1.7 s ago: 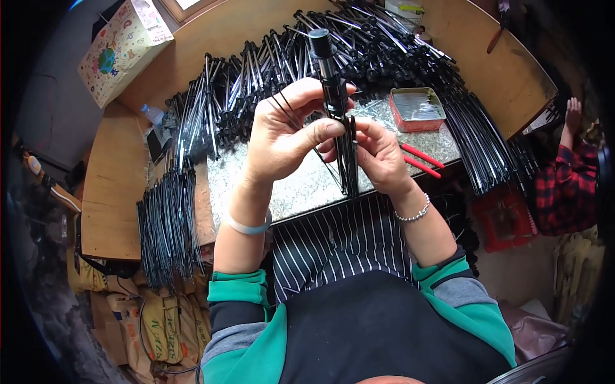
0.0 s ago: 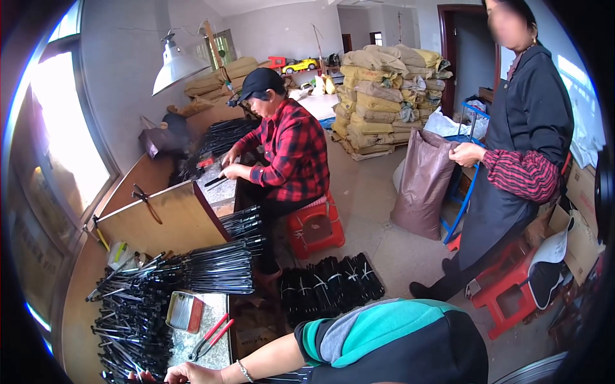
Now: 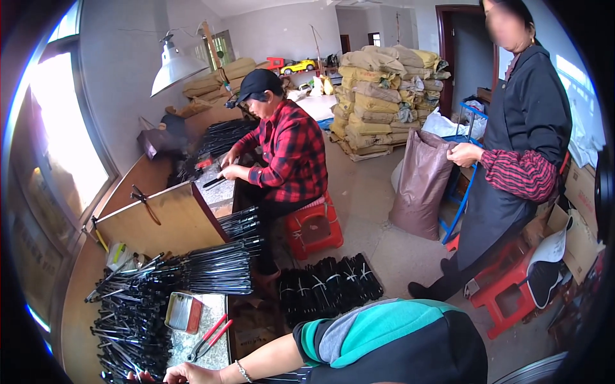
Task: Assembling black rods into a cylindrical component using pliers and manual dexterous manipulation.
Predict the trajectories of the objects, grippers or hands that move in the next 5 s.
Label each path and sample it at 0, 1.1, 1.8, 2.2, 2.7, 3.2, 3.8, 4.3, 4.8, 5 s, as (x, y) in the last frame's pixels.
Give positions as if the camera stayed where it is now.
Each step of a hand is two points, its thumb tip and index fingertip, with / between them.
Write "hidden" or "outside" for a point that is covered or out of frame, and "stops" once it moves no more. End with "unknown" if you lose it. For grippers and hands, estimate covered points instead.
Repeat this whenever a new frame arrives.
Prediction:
black umbrella shaft with ribs: (150, 378) (152, 382) (154, 382) (154, 383) outside outside outside outside outside outside
left hand: outside/(142, 378) outside/(133, 370) outside/(134, 372) outside/(138, 374) outside/(132, 374) (154, 381)/(136, 373) (153, 380)/(135, 372) (151, 381)/(123, 383) outside outside
right hand: outside outside/(172, 382) outside/(176, 383) outside/(176, 383) outside outside/(175, 382) outside outside outside outside

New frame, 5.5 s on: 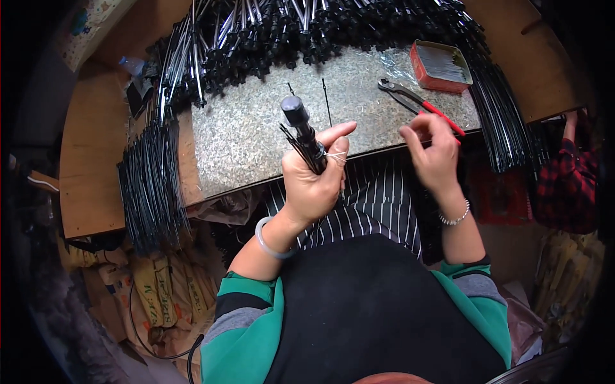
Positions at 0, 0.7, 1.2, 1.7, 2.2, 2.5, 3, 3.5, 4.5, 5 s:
black umbrella shaft with ribs: (309, 144) (299, 131) (308, 127) (305, 129) (301, 140) (296, 136) (296, 136) (307, 146) (421, 132) hidden
red-handled pliers: (419, 107) (423, 127) (381, 166) (378, 163) (372, 180) (370, 170) (363, 174) (376, 177) (413, 115) (413, 115)
left hand: (347, 143)/(347, 123) (327, 128)/(335, 116) (333, 128)/(338, 115) (334, 130)/(339, 118) (336, 138)/(335, 118) (331, 138)/(333, 118) (332, 136)/(335, 120) (335, 143)/(340, 121) (402, 282)/(432, 262) (266, 147)/(263, 135)
right hand: (406, 127)/(414, 131) (439, 144)/(441, 135) (406, 203)/(404, 186) (405, 199)/(407, 179) (395, 224)/(391, 190) (390, 184)/(398, 154) (385, 207)/(372, 167) (399, 201)/(406, 189) (424, 149)/(409, 151) (507, 110)/(514, 95)

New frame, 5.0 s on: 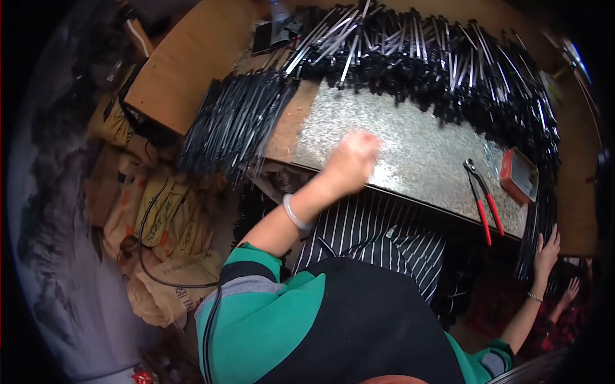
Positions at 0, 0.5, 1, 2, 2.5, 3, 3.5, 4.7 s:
red-handled pliers: (483, 200) (483, 188) (496, 194) (496, 194) (496, 196) stops
bundle of black folding ribs: hidden hidden hidden (274, 80) (257, 50) (481, 131) (416, 188) (464, 172)
left hand: (374, 156)/(377, 145) (266, 108)/(264, 103) (274, 116)/(270, 113) (268, 101)/(259, 100) (263, 71)/(257, 77) (462, 161)/(462, 144) (392, 240)/(392, 257) (468, 141)/(458, 79)
right hand: (545, 235)/(556, 226) (488, 209)/(496, 195) (500, 215)/(507, 204) (499, 213)/(508, 202) (499, 215)/(509, 204) (460, 143)/(478, 89) (459, 160)/(480, 151) (454, 260)/(447, 230)

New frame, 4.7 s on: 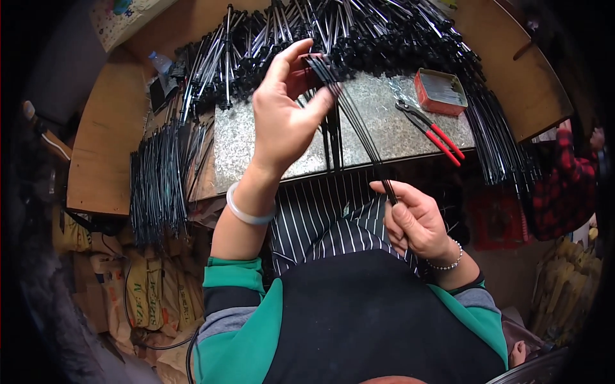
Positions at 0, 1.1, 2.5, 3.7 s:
bundle of black folding ribs: (351, 120) (351, 115) (358, 111) (365, 70)
left hand: (339, 89)/(297, 41) (333, 76)/(314, 45) (333, 89)/(297, 51) (188, 167)/(184, 171)
right hand: (395, 207)/(373, 183) (393, 188)/(378, 172) (389, 193)/(375, 181) (398, 132)/(381, 111)

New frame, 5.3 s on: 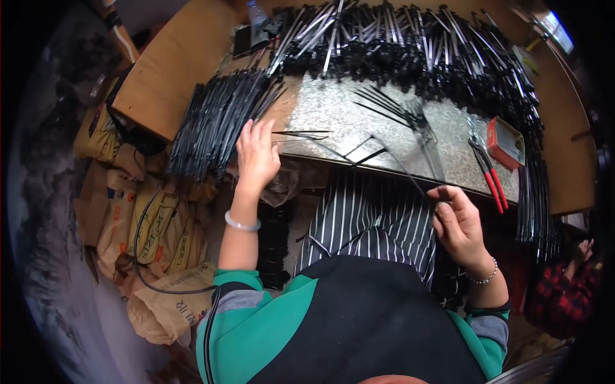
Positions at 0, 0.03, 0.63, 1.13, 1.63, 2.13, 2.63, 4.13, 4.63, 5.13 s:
bundle of black folding ribs: (423, 134) (424, 136) (461, 105) (461, 108) (452, 119) (478, 126) (501, 137) (434, 153) (432, 153) (438, 153)
single black folding rib: (312, 139) (311, 139) (233, 70) hidden hidden hidden hidden hidden hidden hidden
left hand: (274, 129)/(273, 117) (270, 133)/(270, 121) (240, 98)/(237, 90) (244, 127)/(221, 110) (413, 155)/(415, 156) (454, 155)/(440, 171) (475, 134)/(465, 139) (433, 156)/(443, 141) (437, 160)/(456, 161) (438, 163)/(463, 166)
right hand: (439, 204)/(428, 195) (439, 205)/(428, 195) (475, 176)/(467, 162) (478, 165)/(470, 151) (454, 181)/(448, 180) (480, 186)/(471, 193) (499, 183)/(486, 178) (435, 154)/(432, 142) (430, 155)/(426, 142) (498, 137)/(499, 132)

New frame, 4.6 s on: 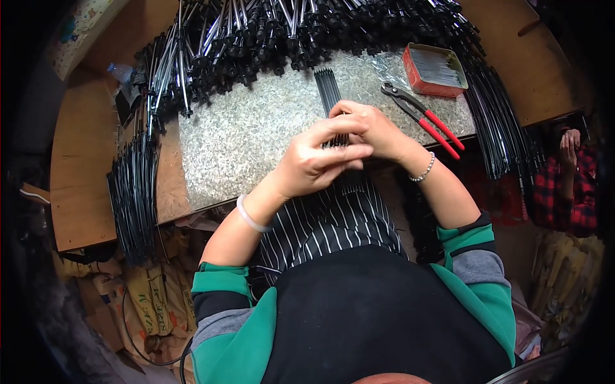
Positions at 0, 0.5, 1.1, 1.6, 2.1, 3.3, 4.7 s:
bundle of black folding ribs: (338, 134) (342, 135) (342, 136) (343, 136) (342, 135) (345, 138) (348, 162)
thin silver wire: hidden hidden hidden (372, 135) (368, 136) (358, 145) (381, 201)
left hand: (343, 146)/(365, 141) (350, 144)/(380, 139) (353, 148)/(380, 140) (356, 145)/(382, 142) (358, 148)/(377, 144) (362, 151)/(376, 146) (347, 200)/(370, 153)
right hand: (342, 132)/(330, 119) (424, 68)/(423, 61) (425, 65)/(427, 60) (392, 143)/(384, 132) (383, 147)/(375, 135) (375, 152)/(369, 143) (426, 67)/(427, 64)

